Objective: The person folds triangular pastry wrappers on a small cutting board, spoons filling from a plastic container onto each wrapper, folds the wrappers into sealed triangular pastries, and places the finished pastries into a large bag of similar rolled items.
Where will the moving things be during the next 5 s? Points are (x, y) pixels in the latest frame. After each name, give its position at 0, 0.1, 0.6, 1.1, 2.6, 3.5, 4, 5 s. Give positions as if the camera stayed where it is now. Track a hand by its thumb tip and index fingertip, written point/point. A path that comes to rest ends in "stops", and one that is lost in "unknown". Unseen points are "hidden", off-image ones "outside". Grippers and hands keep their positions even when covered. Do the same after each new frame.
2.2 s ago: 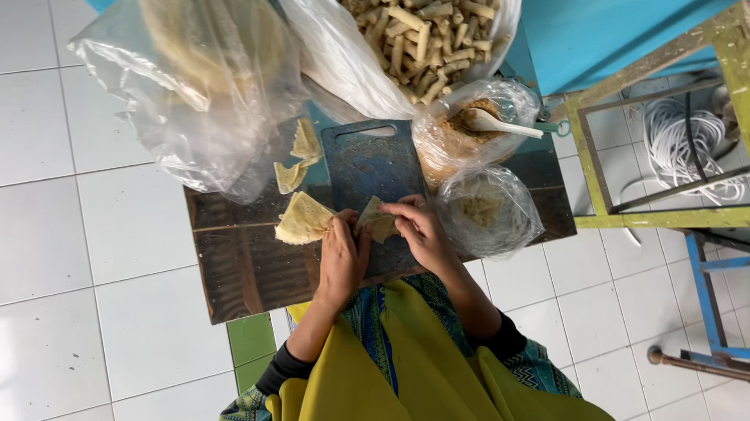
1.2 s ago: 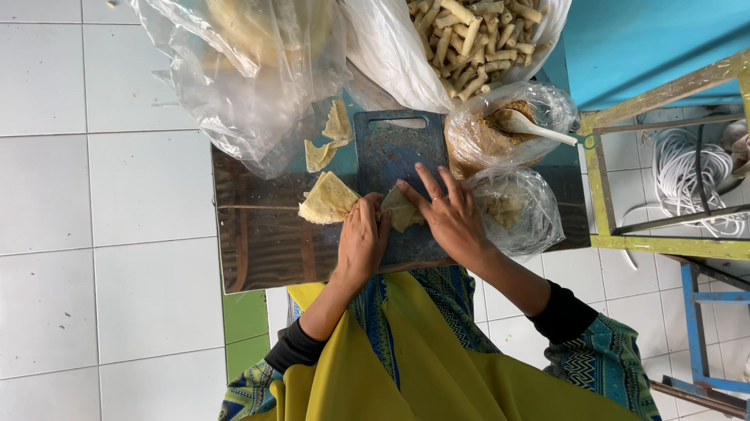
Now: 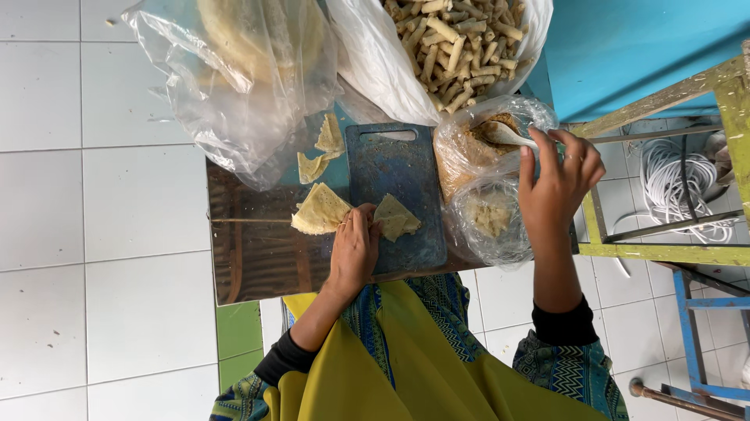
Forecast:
white plastic spoon: (513, 138) (508, 137) (503, 139) (477, 174) (514, 133) (516, 139) stops
left hand: (378, 224)/(372, 209) (378, 225)/(372, 208) (379, 226)/(368, 208) (383, 232)/(368, 207) (385, 239)/(375, 209) (377, 236)/(379, 223) (381, 221)/(372, 213) (384, 215)/(377, 215)
right hand: (525, 152)/(529, 140) (519, 147)/(529, 136) (520, 146)/(518, 140) (499, 186)/(495, 178) (532, 142)/(529, 131) (406, 231)/(407, 214) (401, 226)/(396, 217) (397, 211)/(405, 207)

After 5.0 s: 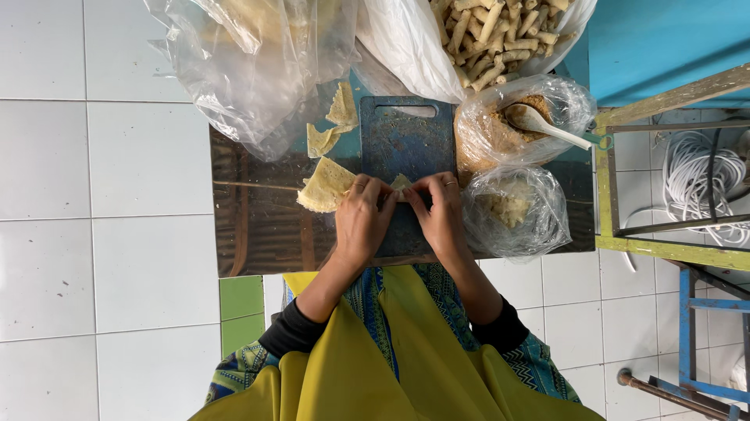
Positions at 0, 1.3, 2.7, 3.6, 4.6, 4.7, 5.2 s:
triangular pastry wrapper: hidden hidden hidden (355, 154) (409, 216) stops
left hand: (393, 195)/(386, 194) (389, 177)/(391, 173) (310, 199)/(305, 175) (329, 193)/(305, 164) (392, 223)/(380, 203) stops
right hand: (407, 191)/(415, 188) (413, 180)/(409, 168) (337, 198)/(334, 190) (369, 143)/(365, 144) (512, 230)/(501, 199) (509, 231)/(499, 202) (520, 229)/(507, 209)

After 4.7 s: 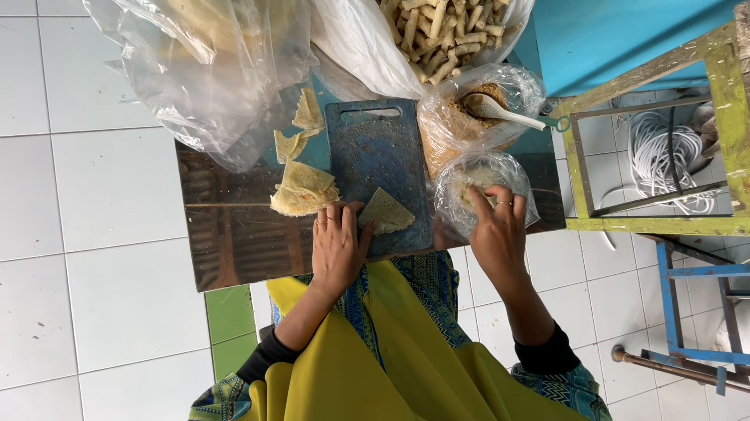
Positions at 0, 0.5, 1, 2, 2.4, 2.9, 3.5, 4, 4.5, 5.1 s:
right hand: (486, 219)/(472, 191) (496, 216)/(481, 198) (487, 218)/(471, 198) (488, 227)/(479, 202) (453, 223)/(442, 214) (418, 215)/(395, 200) (408, 218)/(379, 200) (422, 216)/(389, 198) (524, 135)/(527, 118) (510, 124)/(510, 116)

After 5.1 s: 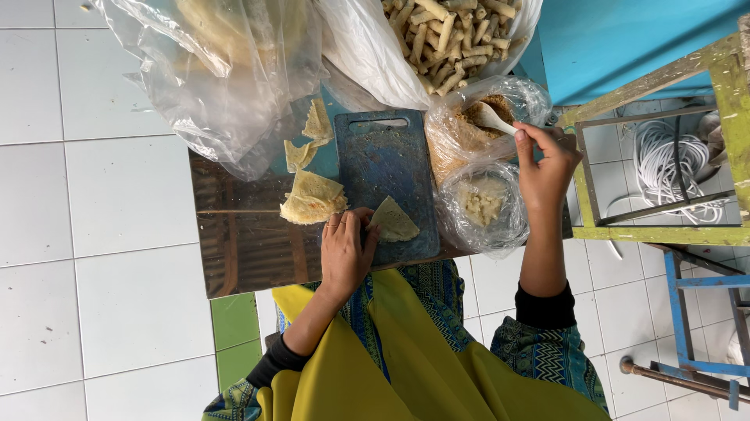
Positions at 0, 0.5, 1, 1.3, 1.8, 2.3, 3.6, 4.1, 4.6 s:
white plastic spoon: (497, 122) (500, 120) (456, 200) (414, 225) (413, 227) (492, 175) (497, 126) stops
left hand: (377, 225)/(370, 215) (375, 225)/(368, 215) (392, 239)/(370, 212) (388, 237)/(370, 207) (380, 238)/(367, 208) (376, 237)/(367, 211) (379, 230)/(381, 226) stops
right hand: (516, 134)/(516, 126) (524, 131)/(524, 124) (489, 218)/(488, 207) (440, 236)/(438, 226) (440, 244)/(440, 237) (521, 200)/(520, 196) (396, 233)/(394, 225) (396, 226)/(395, 215) (396, 230)/(394, 221)

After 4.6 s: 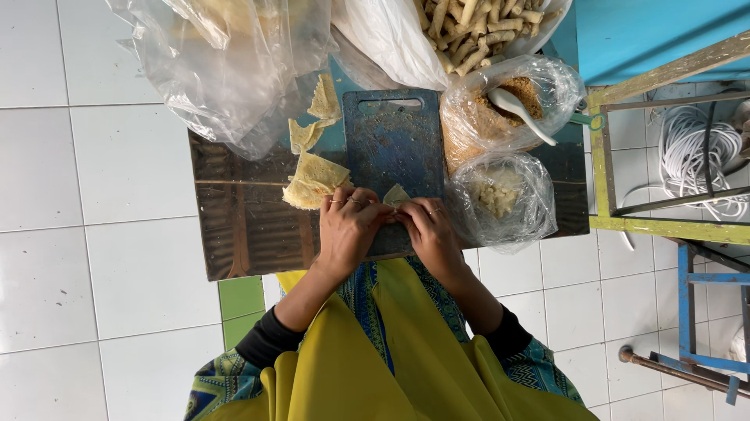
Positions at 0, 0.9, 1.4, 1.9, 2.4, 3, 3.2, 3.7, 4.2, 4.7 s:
triangular pastry wrapper: (396, 200) (396, 191) (397, 183) (398, 175) hidden hidden hidden hidden hidden hidden
white bag of rolled pastries: (458, 35) (458, 35) (458, 35) (458, 35) (458, 35) (458, 35) outside outside outside outside
stack of triangular wrappers: (314, 182) (314, 182) (314, 182) (316, 178) (324, 179) (320, 173) (334, 188) stops
left hand: (386, 216)/(388, 207) (388, 192)/(381, 189) (389, 176)/(384, 173) (345, 180)/(337, 170) (300, 180)/(289, 173) (346, 185)/(348, 171) (406, 74)/(449, 42) outside outside (468, 82)/(500, 48)
right hand: (404, 216)/(402, 207) (405, 195)/(411, 191) (410, 204)/(407, 174) (409, 182)/(408, 161) (443, 70)/(450, 41) outside (517, 18)/(521, 40) outside unknown

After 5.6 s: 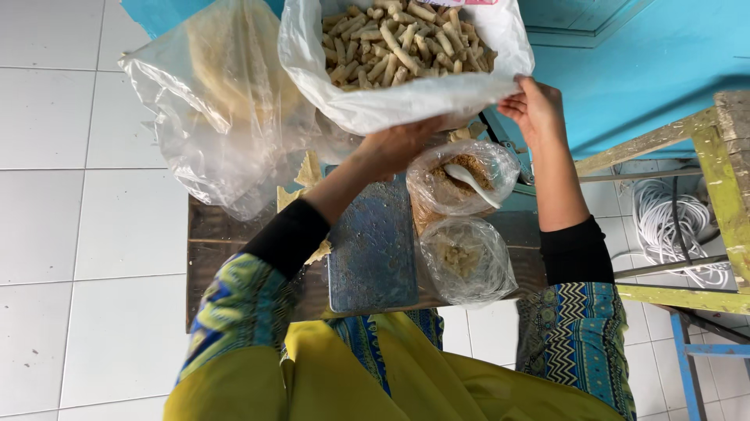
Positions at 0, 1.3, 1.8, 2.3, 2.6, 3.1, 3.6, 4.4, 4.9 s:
triangular pastry wrapper: hidden hidden hidden (394, 248) (385, 264) (385, 264) (386, 265) (377, 265) (378, 265)
white bag of rolled pastries: (405, 58) (401, 97) stops
stack of triangular wrappers: (320, 250) (320, 250) (297, 237) stops
left hand: (442, 151)/(467, 117) (277, 237)/(274, 226) (303, 255)/(286, 232) (324, 269)/(321, 255) (369, 266)/(360, 248) (368, 262)/(357, 248) (374, 264)/(364, 261) (367, 265)/(359, 250) (367, 265)/(358, 248)
right hand: (512, 63)/(505, 72) (378, 277)/(376, 263) (318, 248)/(314, 239) (397, 268)/(395, 254) (450, 273)/(447, 251) (488, 286)/(471, 263) (466, 284)/(459, 275) (403, 269)/(386, 253) (406, 264)/(378, 244)

